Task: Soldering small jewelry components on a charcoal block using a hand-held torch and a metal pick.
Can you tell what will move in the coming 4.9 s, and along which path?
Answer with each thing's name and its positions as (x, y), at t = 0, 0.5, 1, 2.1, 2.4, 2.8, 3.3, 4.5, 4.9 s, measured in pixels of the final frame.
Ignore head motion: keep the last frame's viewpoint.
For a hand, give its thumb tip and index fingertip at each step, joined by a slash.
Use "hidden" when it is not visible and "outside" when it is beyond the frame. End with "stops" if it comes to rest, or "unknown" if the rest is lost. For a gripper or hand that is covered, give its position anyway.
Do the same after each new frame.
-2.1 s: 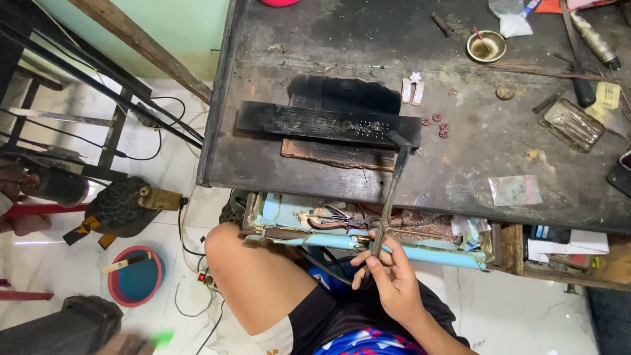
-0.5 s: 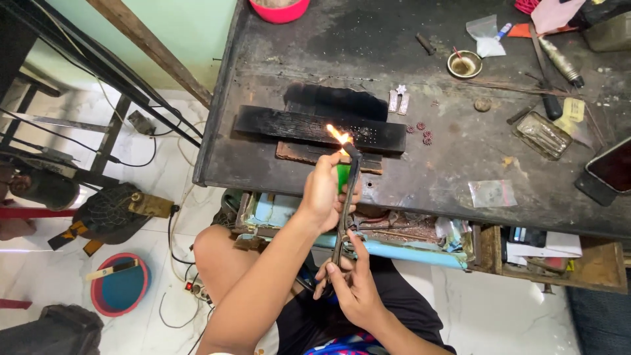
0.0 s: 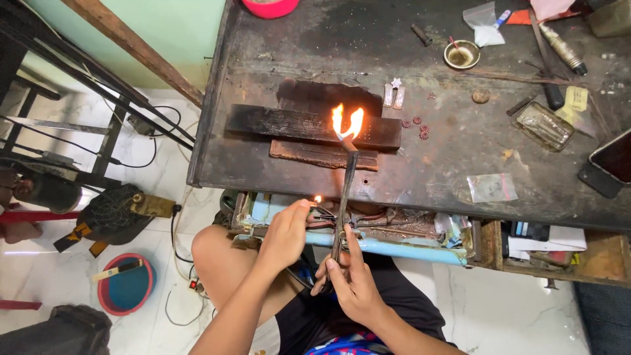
metal gas torch: (343, 205) (326, 197) (304, 185) (309, 178) (309, 177) (309, 178) (309, 176) (303, 158) (302, 157)
green lighter: (311, 207) (283, 192) stops
left hand: (303, 199)/(311, 218) (319, 236)/(316, 220) (295, 230)/(294, 207) (297, 221)/(300, 210) (297, 221)/(297, 210) (295, 222)/(297, 210) (293, 220)/(295, 210) (281, 197)/(288, 189) (277, 198)/(284, 189)
right hand: (330, 265)/(349, 224) (318, 259)/(329, 220) (398, 211)/(409, 190) (408, 201)/(414, 191) stops

